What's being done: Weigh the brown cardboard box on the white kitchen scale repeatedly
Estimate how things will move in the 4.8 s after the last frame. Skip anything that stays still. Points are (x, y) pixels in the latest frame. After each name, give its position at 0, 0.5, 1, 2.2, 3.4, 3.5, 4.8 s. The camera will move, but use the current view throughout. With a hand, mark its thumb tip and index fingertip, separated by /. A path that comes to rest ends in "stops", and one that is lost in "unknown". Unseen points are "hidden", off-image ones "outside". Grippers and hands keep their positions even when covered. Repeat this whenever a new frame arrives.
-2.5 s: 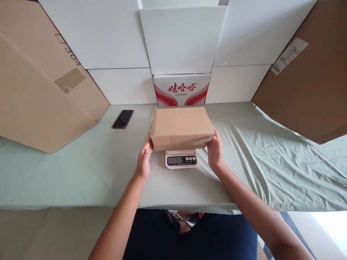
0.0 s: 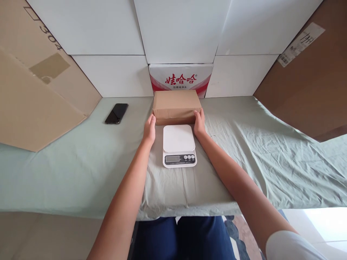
brown cardboard box: (177, 107) (177, 107) (176, 106) (181, 126) (181, 125) (182, 125) (181, 98)
left hand: (154, 115)/(158, 111) (152, 115)/(160, 113) (154, 115)/(158, 111) (147, 153)/(153, 135) (141, 152)/(143, 133) (141, 152)/(143, 133) (155, 112)/(159, 110)
right hand: (195, 111)/(193, 108) (194, 110)/(192, 107) (193, 113)/(193, 104) (201, 143)/(208, 124) (208, 140)/(213, 122) (211, 139)/(215, 122) (197, 111)/(208, 95)

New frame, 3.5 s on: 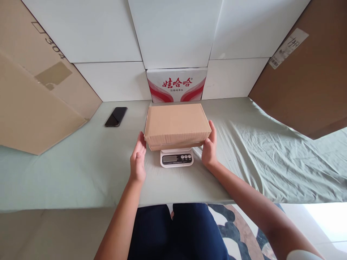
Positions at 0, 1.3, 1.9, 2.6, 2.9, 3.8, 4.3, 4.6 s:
brown cardboard box: (177, 126) (177, 100) (173, 109) (173, 109) (173, 108) (172, 112) (175, 124) (177, 125)
left hand: (138, 151)/(140, 134) (152, 114)/(156, 112) (134, 115)/(140, 110) (150, 116)/(155, 112) (147, 116)/(151, 112) (142, 137)/(148, 122) (143, 153)/(149, 135) (144, 152)/(150, 134)
right hand: (206, 138)/(209, 122) (192, 112)/(202, 97) (196, 110)/(201, 100) (191, 112)/(189, 105) (192, 114)/(190, 106) (190, 135)/(196, 116) (198, 145)/(201, 125) (199, 143)/(202, 125)

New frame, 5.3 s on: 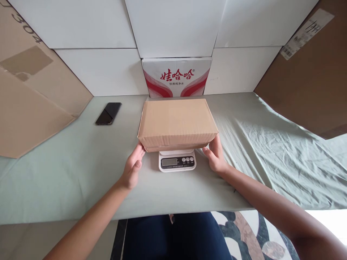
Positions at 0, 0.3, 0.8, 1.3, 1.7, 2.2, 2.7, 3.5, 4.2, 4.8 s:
brown cardboard box: (177, 125) (178, 125) (178, 125) (178, 125) (177, 125) (177, 103) (173, 103) (173, 104) (173, 104) (180, 115)
left hand: (139, 159)/(146, 136) (140, 159)/(146, 137) (136, 157)/(141, 135) (135, 154)/(141, 132) (136, 156)/(143, 134) (137, 125)/(151, 112) (137, 109)/(152, 105) (98, 111)/(116, 106) (141, 112)/(151, 107) (142, 150)/(149, 126)
right hand: (203, 147)/(207, 124) (204, 146)/(208, 124) (212, 141)/(216, 121) (214, 137)/(216, 121) (216, 140)/(214, 120) (198, 119)/(204, 99) (192, 108)/(197, 95) (222, 104)/(226, 98) unknown

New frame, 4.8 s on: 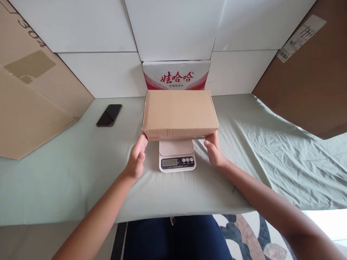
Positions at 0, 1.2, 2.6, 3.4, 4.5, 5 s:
brown cardboard box: (180, 116) (177, 126) (179, 127) (172, 97) (174, 106) (175, 106)
left hand: (142, 150)/(150, 126) (129, 159)/(142, 134) (138, 157)/(144, 139) (148, 114)/(151, 103) (149, 116)/(153, 108) (152, 117)/(155, 107)
right hand: (204, 138)/(204, 119) (213, 140)/(214, 122) (207, 144)/(205, 130) (189, 113)/(195, 94) (194, 114)/(194, 103) (192, 114)/(191, 104)

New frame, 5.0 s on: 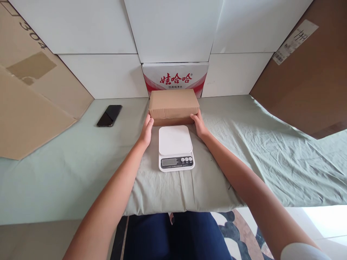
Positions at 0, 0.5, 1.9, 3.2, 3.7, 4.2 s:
brown cardboard box: (174, 107) (173, 107) (178, 126) stops
right hand: (191, 114)/(190, 105) (190, 115)/(189, 105) (202, 150)/(203, 130) (216, 137)/(219, 119) (214, 138)/(213, 122) (208, 140)/(207, 126)

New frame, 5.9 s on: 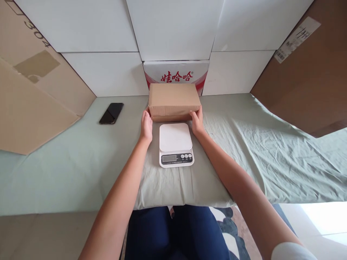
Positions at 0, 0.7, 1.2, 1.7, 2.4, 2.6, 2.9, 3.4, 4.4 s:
brown cardboard box: (174, 102) (174, 106) (174, 106) (173, 106) (174, 105) (174, 102) (178, 111) (177, 124) (177, 125)
left hand: (148, 112)/(154, 106) (120, 112)/(126, 107) (124, 111)/(129, 105) (145, 111)/(154, 107) (149, 113)/(155, 109) (149, 113)/(154, 107) (144, 139)/(150, 121) (144, 154)/(151, 135) (145, 154)/(149, 133)
right hand: (190, 111)/(194, 99) (216, 107)/(222, 102) (210, 108)/(214, 101) unknown

